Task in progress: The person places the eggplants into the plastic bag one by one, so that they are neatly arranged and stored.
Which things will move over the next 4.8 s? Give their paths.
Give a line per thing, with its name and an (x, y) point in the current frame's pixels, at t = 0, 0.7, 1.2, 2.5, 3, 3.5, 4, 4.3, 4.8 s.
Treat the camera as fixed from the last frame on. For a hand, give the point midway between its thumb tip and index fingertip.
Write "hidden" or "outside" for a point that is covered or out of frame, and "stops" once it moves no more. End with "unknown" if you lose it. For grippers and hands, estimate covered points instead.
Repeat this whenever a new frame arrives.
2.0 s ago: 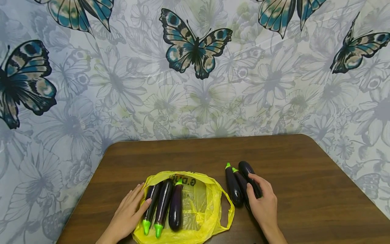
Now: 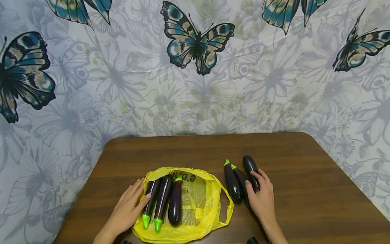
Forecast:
dark purple eggplant with green stem: (253, 174) (252, 173) (250, 173) (251, 172) (251, 171) (250, 171) (249, 170) (248, 170) (242, 173)

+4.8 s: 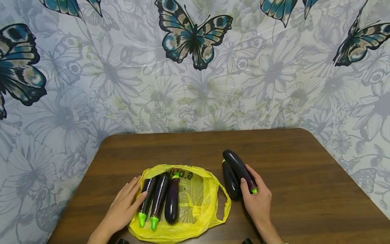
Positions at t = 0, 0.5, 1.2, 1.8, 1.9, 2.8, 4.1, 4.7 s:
dark purple eggplant with green stem: (240, 170) (239, 171) (234, 173) (230, 175) (229, 175) (221, 179) (214, 183) (211, 187)
right hand: (245, 174) (244, 175) (240, 178) (235, 180) (234, 180) (227, 184) (220, 188) (216, 190)

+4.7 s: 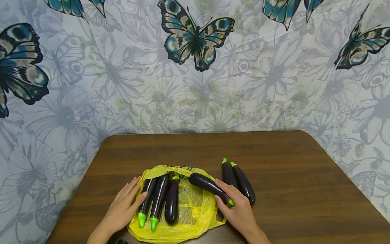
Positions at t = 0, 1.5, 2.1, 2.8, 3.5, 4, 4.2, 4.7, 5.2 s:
dark purple eggplant with green stem: (211, 188) (204, 191) (200, 194) (193, 199) (187, 199) (184, 200) stops
right hand: (216, 191) (207, 196) (204, 201) (198, 207) (192, 211) stops

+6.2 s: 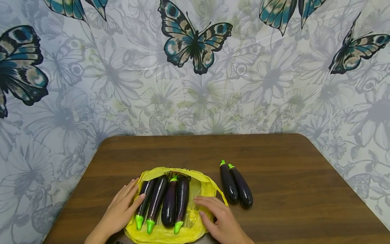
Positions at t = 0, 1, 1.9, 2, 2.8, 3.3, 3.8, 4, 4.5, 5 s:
right hand: (197, 209) (202, 204) (206, 200) (207, 200) (211, 197) (213, 195) (216, 193) (218, 192) (223, 189) (228, 187)

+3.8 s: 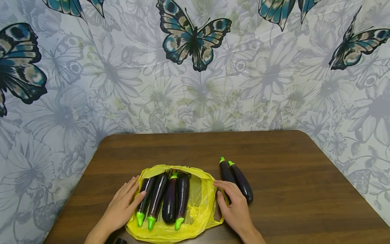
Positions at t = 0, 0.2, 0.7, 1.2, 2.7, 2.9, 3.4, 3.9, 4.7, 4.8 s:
right hand: (216, 190) (218, 189) (223, 186) (228, 185) (236, 180) (236, 180) (237, 180) stops

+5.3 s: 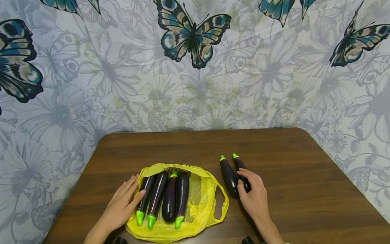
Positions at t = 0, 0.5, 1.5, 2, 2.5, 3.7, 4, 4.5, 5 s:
dark purple eggplant with green stem: (243, 174) (244, 173) (243, 172) (242, 172) (242, 173) (235, 169) (231, 169) (228, 170) (225, 172)
right hand: (239, 179) (241, 179) (240, 179) (241, 179) (243, 178) (237, 177) (234, 179) (231, 180) (230, 182)

